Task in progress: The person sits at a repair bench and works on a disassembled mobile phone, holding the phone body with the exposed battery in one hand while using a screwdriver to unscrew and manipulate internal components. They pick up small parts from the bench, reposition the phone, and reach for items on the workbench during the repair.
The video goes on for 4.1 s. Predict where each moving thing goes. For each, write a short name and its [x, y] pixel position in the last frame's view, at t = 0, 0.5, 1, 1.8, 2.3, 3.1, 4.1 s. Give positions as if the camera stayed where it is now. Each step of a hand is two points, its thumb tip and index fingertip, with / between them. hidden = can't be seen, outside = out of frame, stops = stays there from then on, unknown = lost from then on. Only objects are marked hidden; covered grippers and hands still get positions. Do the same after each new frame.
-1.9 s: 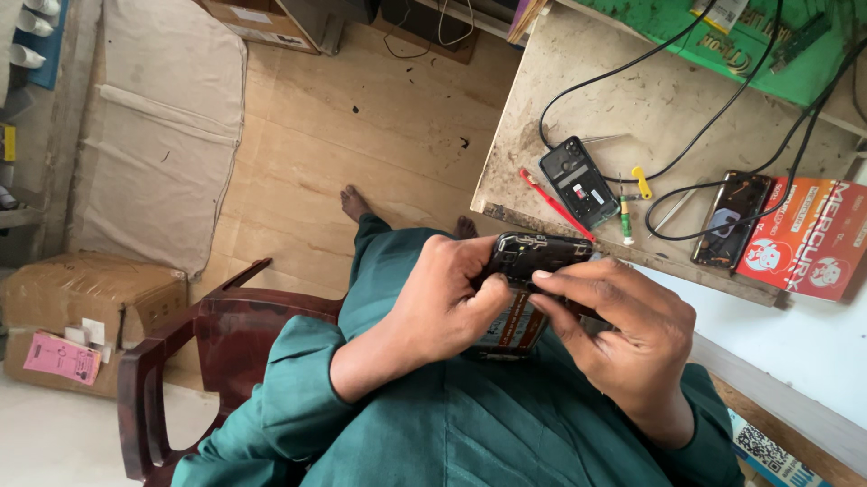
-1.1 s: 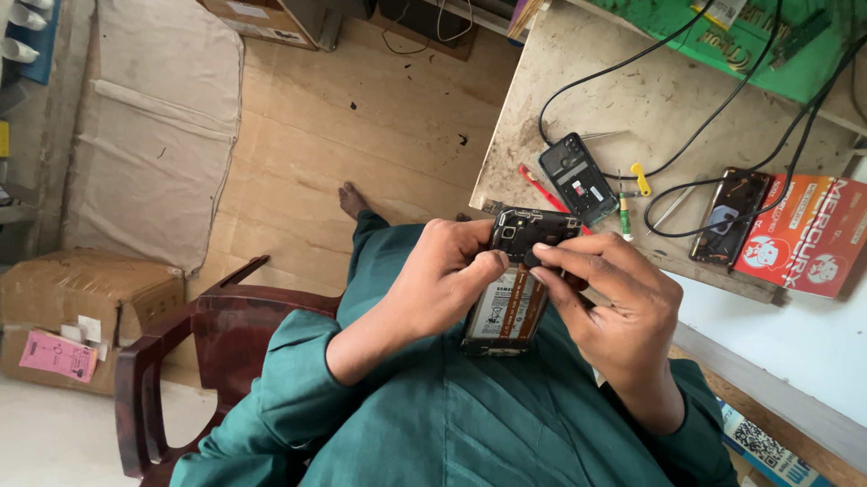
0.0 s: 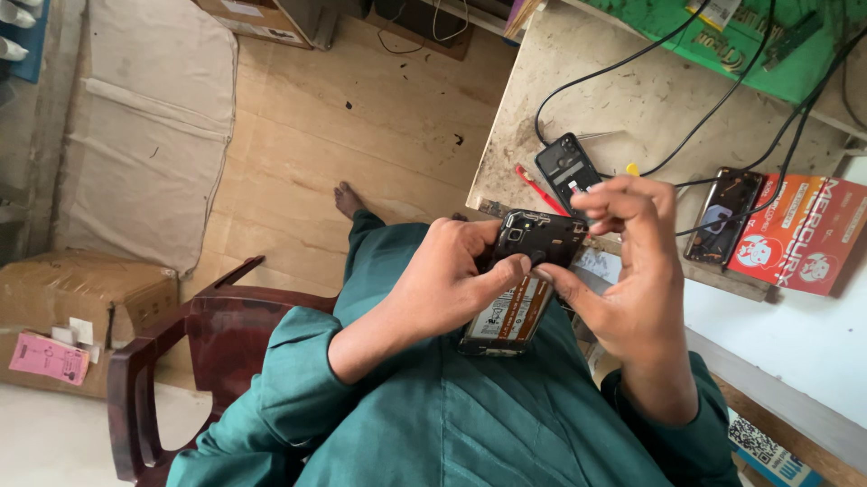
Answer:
opened phone with exposed battery: [519, 281] [518, 277] [521, 274] [521, 270] [530, 283] [546, 290] [510, 303]
left hand: [523, 262]/[503, 268] [521, 257]/[513, 259] [522, 246]/[517, 257] [525, 242]/[512, 258] [533, 249]/[513, 270] [547, 196]/[606, 195] [468, 226]/[525, 221]
right hand: [537, 268]/[581, 197] [543, 263]/[540, 196] [547, 250]/[553, 210] [582, 224]/[556, 214] [592, 249]/[568, 235] [580, 239]/[579, 222] [581, 195]/[588, 189]

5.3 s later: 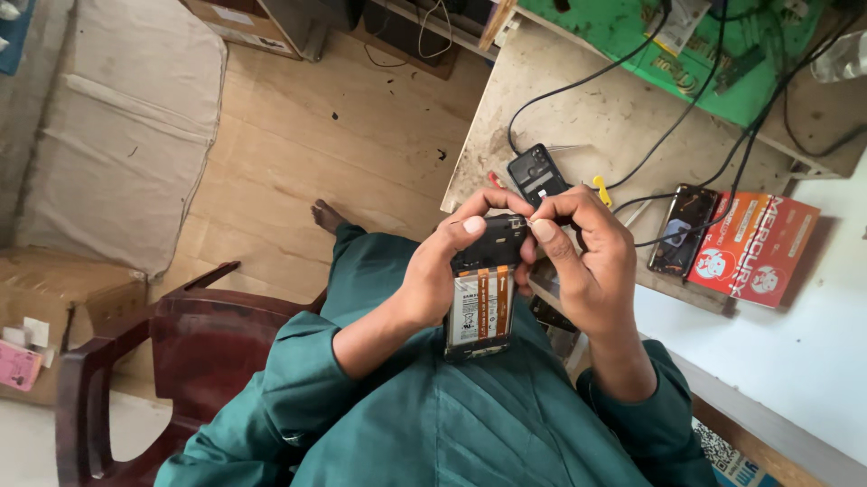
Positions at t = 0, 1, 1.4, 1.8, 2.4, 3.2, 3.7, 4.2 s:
opened phone with exposed battery: [482, 285] [471, 273] [458, 259] [403, 219] [428, 233] [424, 255] [382, 242] [298, 199]
green and yellow screwdriver: hidden hidden hidden [583, 219] [643, 196] [522, 208] [444, 180] [277, 106]
left hand: [474, 216]/[523, 209] [468, 196]/[525, 192] [450, 180]/[515, 181] [376, 136]/[450, 143] [394, 152]/[458, 156] [403, 187]/[458, 177] [363, 178]/[410, 162] [260, 126]/[303, 112]
right hand: [538, 219]/[538, 223] [525, 209]/[526, 212] [529, 197]/[520, 203] [591, 212]/[601, 212] [633, 212]/[644, 202] [527, 215]/[549, 201] [466, 193]/[472, 175] [296, 116]/[308, 91]

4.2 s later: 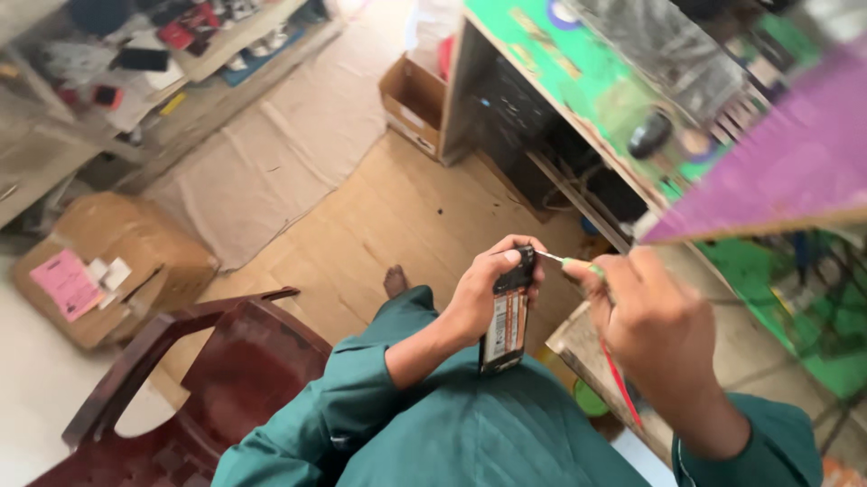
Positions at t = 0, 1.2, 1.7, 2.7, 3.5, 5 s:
opened phone with exposed battery: [507, 310] [354, 197] [411, 228] [584, 351] [601, 382] [624, 417]
green and yellow screwdriver: [578, 268] [386, 106] [467, 153] [696, 322] [651, 391] [677, 392]
left hand: [512, 253]/[538, 253] [349, 135]/[375, 134] [420, 166]/[443, 170] [603, 296]/[629, 301] [599, 311]/[638, 317] [635, 331]/[678, 349]
right hand: [573, 272]/[591, 263] [377, 111]/[395, 103] [464, 161]/[477, 150] [724, 334]/[725, 313] [642, 384]/[654, 384] [674, 391]/[676, 377]

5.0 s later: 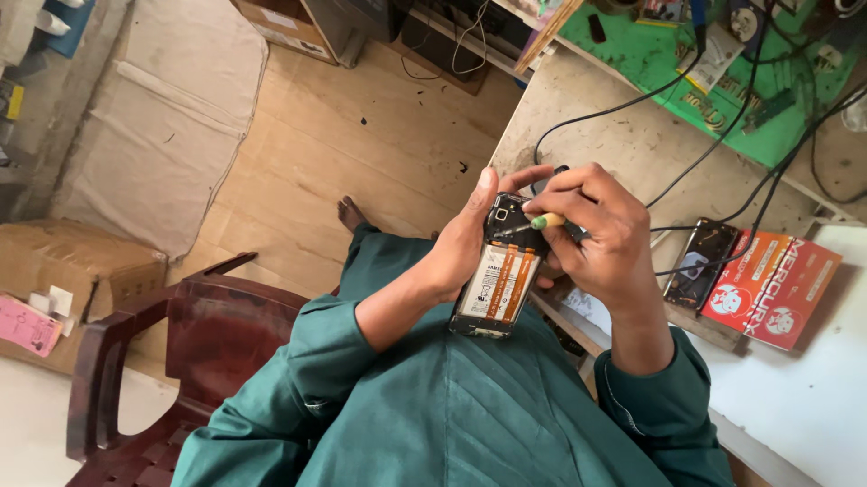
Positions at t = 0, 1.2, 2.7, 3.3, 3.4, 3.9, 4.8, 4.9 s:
opened phone with exposed battery: [503, 266] [473, 235] [483, 244] [479, 255] [479, 257] [487, 258] [513, 260] [516, 252]
green and yellow screwdriver: [546, 221] [542, 234] [552, 261] [554, 278] [550, 275] [562, 279] [590, 289] [590, 274]
left hand: [481, 169]/[551, 174] [493, 189]/[515, 167] [501, 233]/[509, 199] [496, 254]/[507, 221] [494, 253]/[505, 220] [507, 251]/[514, 223] [530, 258]/[543, 232] [535, 245]/[545, 222]
right hand: [546, 221]/[537, 205] [548, 241]/[561, 222] [561, 251]/[571, 255] [557, 276]/[565, 272] [558, 267]/[562, 267] [561, 278]/[569, 274] [590, 287]/[594, 278] [606, 279]/[607, 256]

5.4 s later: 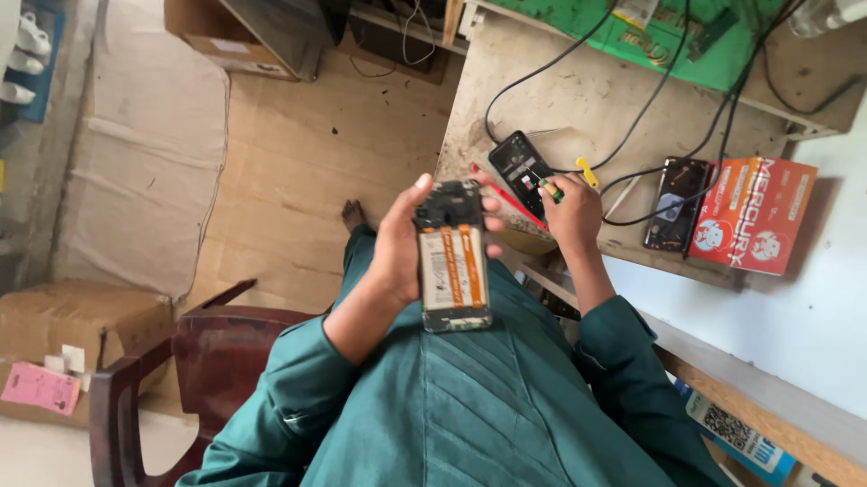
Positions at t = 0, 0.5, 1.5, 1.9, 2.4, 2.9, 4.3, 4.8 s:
opened phone with exposed battery: [452, 256] [446, 251] [447, 242] [441, 244] [441, 241] [423, 222] stops
green and yellow screwdriver: [550, 189] [542, 189] [522, 213] [486, 224] [515, 206] [509, 215] [495, 206] [497, 213]
left hand: [424, 174]/[487, 178] [416, 166]/[488, 176] [462, 212]/[485, 181] [452, 211]/[478, 178] [436, 190]/[466, 168] [398, 152]/[461, 156] [402, 166]/[457, 162] [382, 149]/[458, 162]
right hand: [542, 188]/[547, 178] [539, 190]/[538, 177] [486, 209]/[490, 208] [496, 227]/[477, 202] [478, 207]/[481, 197] [511, 220]/[518, 196] [496, 207]/[504, 195] [494, 215]/[505, 199]

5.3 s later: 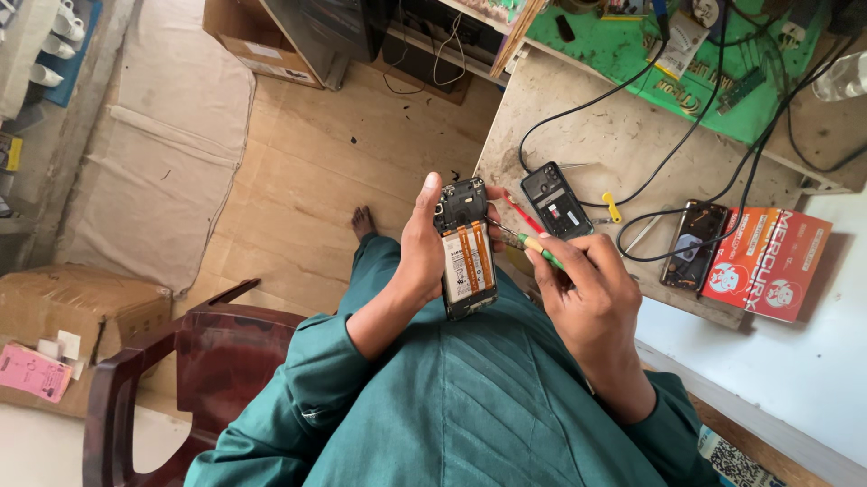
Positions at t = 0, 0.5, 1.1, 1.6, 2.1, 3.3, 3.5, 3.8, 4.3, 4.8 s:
opened phone with exposed battery: [466, 249] [466, 247] [472, 245] [480, 243] [482, 244] [478, 244] [478, 242] [481, 238] [489, 234] [512, 234]
green and yellow screwdriver: [538, 248] [536, 245] [543, 240] [549, 236] [555, 240] [545, 237] [541, 239] [542, 238] [548, 243] [565, 261]
left hand: [428, 174]/[499, 192] [429, 174]/[498, 191] [438, 173]/[502, 189] [449, 171]/[510, 188] [452, 173]/[511, 189] [469, 194]/[506, 196] [472, 197]/[504, 197] [475, 202]/[502, 198] [486, 206]/[509, 201] [509, 222]/[523, 218]
right hand: [532, 251]/[540, 235] [533, 249]/[544, 234] [540, 247]/[548, 229] [547, 246]/[557, 225] [552, 247]/[563, 228] [545, 238]/[558, 235] [544, 231]/[556, 231] [542, 236]/[550, 233] [549, 240]/[559, 239] [564, 258]/[572, 253]

